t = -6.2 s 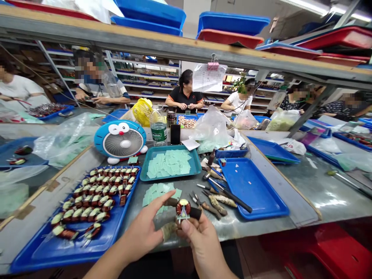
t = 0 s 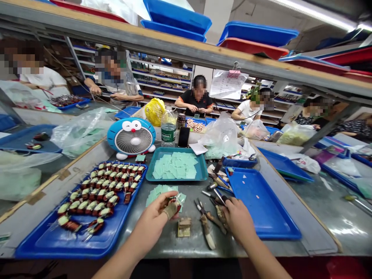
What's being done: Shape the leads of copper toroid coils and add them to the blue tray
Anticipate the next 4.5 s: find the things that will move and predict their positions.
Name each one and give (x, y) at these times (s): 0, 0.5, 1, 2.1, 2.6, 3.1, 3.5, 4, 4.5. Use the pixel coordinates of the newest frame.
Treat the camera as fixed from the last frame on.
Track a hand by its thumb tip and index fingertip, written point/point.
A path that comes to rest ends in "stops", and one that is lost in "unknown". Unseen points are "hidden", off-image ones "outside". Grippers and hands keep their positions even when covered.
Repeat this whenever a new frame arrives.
copper toroid coil: (174, 206) (186, 217) (188, 218) (188, 217) (188, 218) (191, 204) (196, 209) (197, 215) (200, 211)
left hand: (177, 203)/(178, 195) (177, 225)/(189, 217) (182, 226)/(187, 213) (186, 228)/(187, 210) (187, 226)/(191, 216) (193, 203)/(191, 208) (187, 209)/(191, 195) (191, 224)/(202, 206) (195, 222)/(206, 203)
right hand: (221, 203)/(224, 208) (215, 221)/(213, 210) (202, 222)/(200, 208) (192, 222)/(196, 205) (192, 217)/(191, 213) (194, 221)/(197, 209) (196, 219)/(194, 213) (197, 230)/(195, 215) (201, 228)/(198, 208)

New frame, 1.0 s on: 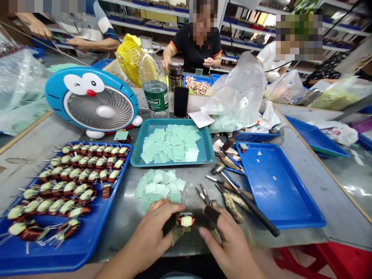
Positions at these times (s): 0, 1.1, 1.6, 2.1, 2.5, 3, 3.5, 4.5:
copper toroid coil: (186, 221) (186, 220) (186, 221) (189, 210) (198, 225) (200, 250) (206, 256) (228, 271)
left hand: (179, 229)/(185, 211) (184, 228)/(185, 208) (186, 226)/(190, 214) (193, 212)/(189, 214) (183, 233)/(190, 202) (189, 260)/(208, 232) (196, 274)/(218, 240) outside/(214, 226)
right hand: (205, 229)/(202, 209) (191, 233)/(197, 207) (192, 225)/(190, 217) (194, 237)/(198, 210) (199, 259)/(194, 224) outside/(195, 239) outside/(200, 233) outside/(212, 237)

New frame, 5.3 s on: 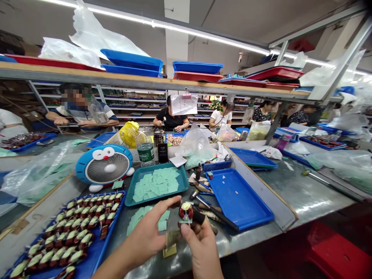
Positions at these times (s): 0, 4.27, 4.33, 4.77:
copper toroid coil: (186, 212) hidden (135, 253) (149, 232)
pliers with brown taped handles: (210, 227) (191, 224) (193, 225) (199, 227)
right hand: (182, 224)/(186, 210) (181, 233)/(182, 229) (189, 230)/(191, 228) (191, 226)/(196, 227)

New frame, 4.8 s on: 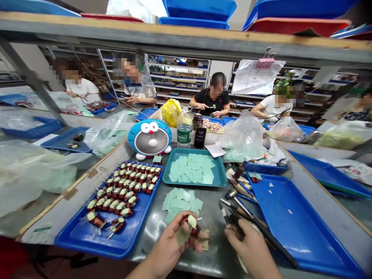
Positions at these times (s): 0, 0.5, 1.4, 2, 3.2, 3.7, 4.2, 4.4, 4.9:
copper toroid coil: (191, 224) (192, 233) (192, 240) (193, 244) (192, 249) (199, 254) (197, 244) (199, 249) (197, 241)
pliers with brown taped handles: (230, 226) (229, 234) (226, 257) (226, 259) (227, 269) (230, 268) (225, 264) (231, 268) (224, 254)
left hand: (189, 224)/(198, 220) (197, 244)/(198, 220) (200, 259)/(197, 223) (196, 253)/(203, 250) (191, 260)/(200, 266) (199, 259)/(207, 276) (202, 259)/(202, 242) (207, 266)/(205, 257) (204, 258)/(207, 233)

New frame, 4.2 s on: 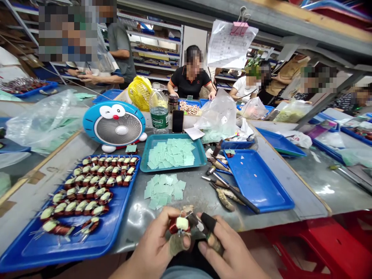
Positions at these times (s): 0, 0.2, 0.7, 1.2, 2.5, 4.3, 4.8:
copper toroid coil: (180, 225) (182, 228) (179, 222) (180, 226) (181, 235) hidden hidden
pliers with brown taped handles: (206, 232) (212, 233) (205, 224) (208, 228) (209, 233) hidden hidden
left hand: (185, 237)/(185, 222) (190, 240)/(188, 233) (187, 234)/(189, 212) (186, 239)/(189, 225) (181, 245)/(188, 252) unknown
right hand: (205, 246)/(197, 223) (215, 242)/(212, 236) (209, 238)/(202, 231) (214, 237)/(211, 237) (214, 236)/(201, 215) unknown

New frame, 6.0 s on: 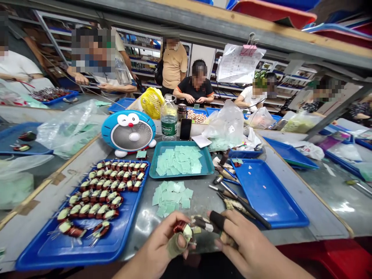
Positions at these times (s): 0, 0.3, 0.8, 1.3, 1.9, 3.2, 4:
copper toroid coil: (183, 230) (186, 235) (187, 237) (187, 234) (185, 233) (193, 230) (190, 230)
pliers with brown taped handles: (216, 231) (214, 235) (215, 234) (214, 231) (213, 236) (223, 225) (223, 225)
left hand: (183, 237)/(191, 231) (192, 249)/(196, 237) (193, 251)/(194, 239) (190, 241)/(194, 240) (190, 244)/(190, 228) (184, 234)/(198, 218) (181, 234)/(198, 227)
right hand: (221, 239)/(214, 230) (223, 241)/(223, 245) (227, 238)/(226, 245) (228, 233)/(223, 233) (217, 249)/(212, 244) (230, 208)/(232, 207) (229, 207)/(231, 206)

